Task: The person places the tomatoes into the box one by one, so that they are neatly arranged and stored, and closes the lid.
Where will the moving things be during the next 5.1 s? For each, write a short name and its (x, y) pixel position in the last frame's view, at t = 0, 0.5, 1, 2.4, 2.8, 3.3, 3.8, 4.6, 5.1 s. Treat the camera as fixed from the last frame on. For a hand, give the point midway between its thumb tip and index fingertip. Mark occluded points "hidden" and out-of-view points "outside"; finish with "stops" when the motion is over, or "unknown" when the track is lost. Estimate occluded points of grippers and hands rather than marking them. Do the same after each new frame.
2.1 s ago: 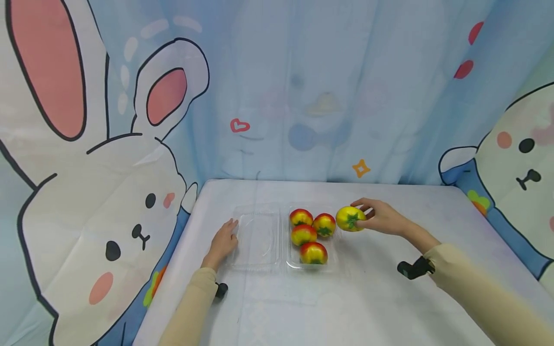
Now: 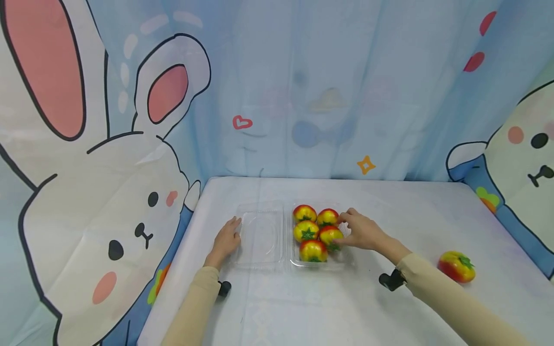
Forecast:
red and yellow tomato: (456, 267) (456, 267) (456, 267) (418, 249) (366, 236) (337, 247) stops
right hand: (350, 231) (431, 228) (459, 245) (427, 237) (379, 226) (351, 239) (350, 245) stops

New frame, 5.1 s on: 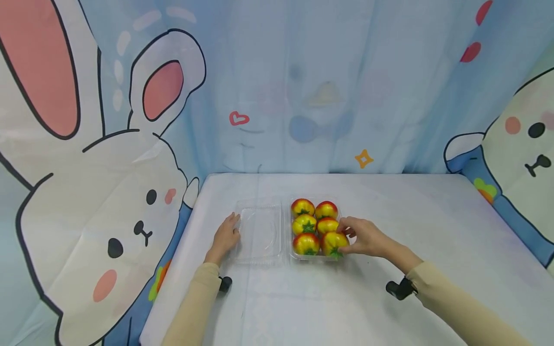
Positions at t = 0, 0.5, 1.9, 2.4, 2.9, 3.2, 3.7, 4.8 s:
clear plastic hinged box lid: (259, 232) (258, 231) (269, 216) (272, 214) (276, 211) (281, 209) (295, 205) (322, 208)
left hand: (254, 220) (253, 214) (269, 185) (275, 180) (285, 174) (295, 172) (313, 172) (344, 182)
right hand: (351, 241) (350, 236) (372, 229) (368, 233) (365, 234) (365, 235) (368, 237) (374, 239)

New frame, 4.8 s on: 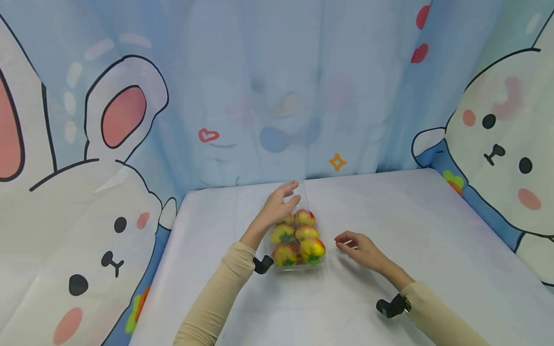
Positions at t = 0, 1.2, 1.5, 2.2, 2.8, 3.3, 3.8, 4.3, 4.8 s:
clear plastic hinged box lid: (293, 216) (294, 229) stops
left hand: (314, 189) (326, 206) (327, 208) (327, 211) (328, 217) stops
right hand: (349, 241) (351, 239) (349, 238) (339, 209) (328, 198) stops

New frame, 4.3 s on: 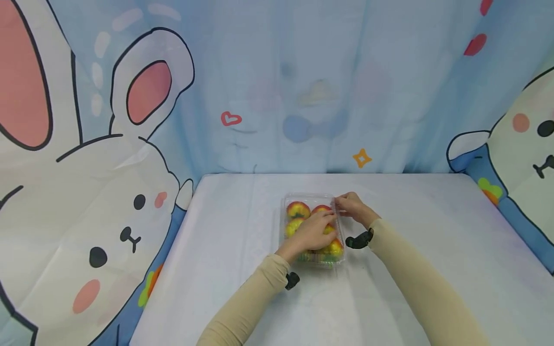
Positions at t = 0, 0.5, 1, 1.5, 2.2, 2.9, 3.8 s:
right hand: (347, 201) (349, 199) (356, 225) (359, 247) (356, 263) stops

